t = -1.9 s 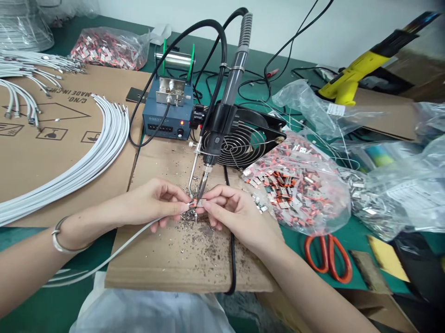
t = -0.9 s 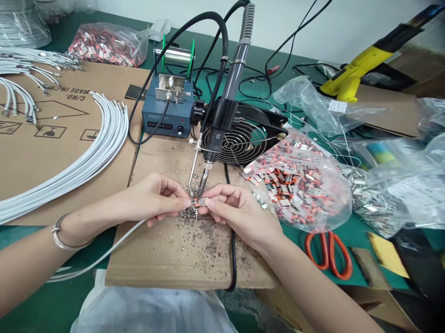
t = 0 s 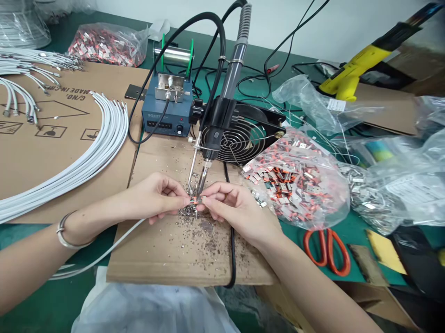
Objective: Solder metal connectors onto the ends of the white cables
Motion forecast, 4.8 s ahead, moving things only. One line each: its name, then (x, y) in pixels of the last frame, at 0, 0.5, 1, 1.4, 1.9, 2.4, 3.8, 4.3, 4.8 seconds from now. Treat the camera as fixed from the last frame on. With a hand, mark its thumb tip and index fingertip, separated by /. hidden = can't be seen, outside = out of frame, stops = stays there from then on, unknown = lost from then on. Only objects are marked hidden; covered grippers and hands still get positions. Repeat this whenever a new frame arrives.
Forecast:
right hand: (199, 200)/(199, 198) (202, 199)/(200, 198) (199, 200)/(200, 201) (203, 202)/(201, 200) (201, 199)/(201, 200) (204, 200)/(202, 199) (300, 247)/(309, 273) unknown

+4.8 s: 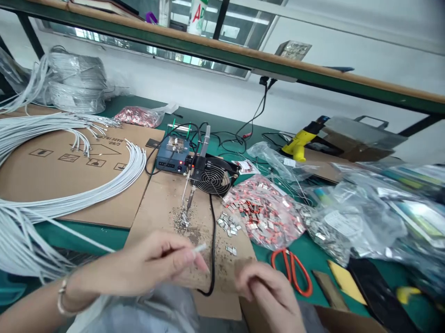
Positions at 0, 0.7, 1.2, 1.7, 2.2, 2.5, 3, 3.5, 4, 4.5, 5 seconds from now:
white cable: (83, 238) (96, 250) (97, 248) (98, 248) (94, 258) (98, 253) (92, 254) (92, 256) (101, 260) (142, 271) (135, 241)
left hand: (195, 251)/(202, 274) (192, 278)/(186, 289) (189, 282)/(182, 296) (188, 281)/(181, 295) (191, 267)/(181, 280) (189, 268)/(181, 278) (187, 266)/(179, 283) (187, 268)/(181, 278) (178, 256)/(171, 271) (171, 252)/(165, 262) (182, 216)/(176, 220)
right hand: (248, 273)/(238, 293) (196, 275)/(189, 275) (190, 278)/(184, 278) (191, 279)/(186, 280) (192, 266)/(193, 274) (191, 258)/(194, 272) (195, 271)/(182, 259) (190, 267)/(191, 267) (200, 260)/(197, 251) (242, 207)/(241, 205) (238, 209)/(236, 208)

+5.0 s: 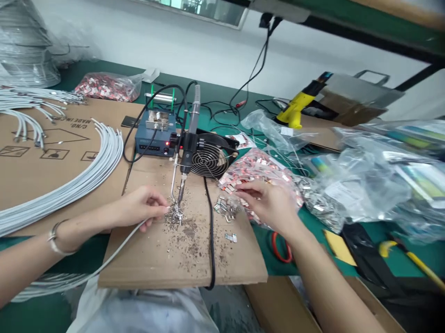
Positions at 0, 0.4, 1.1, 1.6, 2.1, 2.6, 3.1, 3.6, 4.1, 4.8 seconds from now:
white cable: (115, 253) (113, 250) (117, 244) (116, 246) (117, 244) (117, 244) (116, 246) stops
small metal connector with orange insert: (232, 189) (181, 206) stops
left hand: (171, 211)/(165, 216) (176, 210)/(174, 217) stops
right hand: (235, 191)/(232, 189) (181, 210)/(181, 204) (180, 207)/(180, 204) stops

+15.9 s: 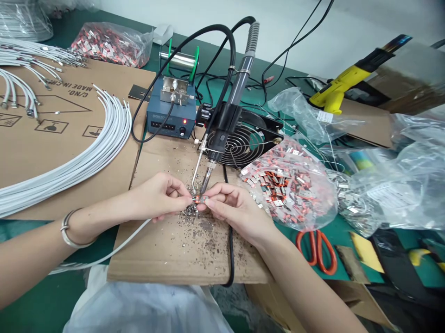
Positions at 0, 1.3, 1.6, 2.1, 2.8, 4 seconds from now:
white cable: (122, 246) (122, 250) (118, 263) (180, 282) (182, 306) hidden
small metal connector with orange insert: (202, 199) (202, 202) (207, 218) (219, 271) (230, 304) hidden
left hand: (192, 205)/(189, 208) (193, 207)/(190, 212) (195, 219)/(191, 226) (199, 277)/(206, 279) (205, 309)/(211, 305) (87, 197)/(90, 182)
right hand: (204, 201)/(203, 199) (204, 204)/(204, 201) (208, 221)/(208, 217) (221, 276)/(223, 274) (237, 311)/(238, 305) unknown

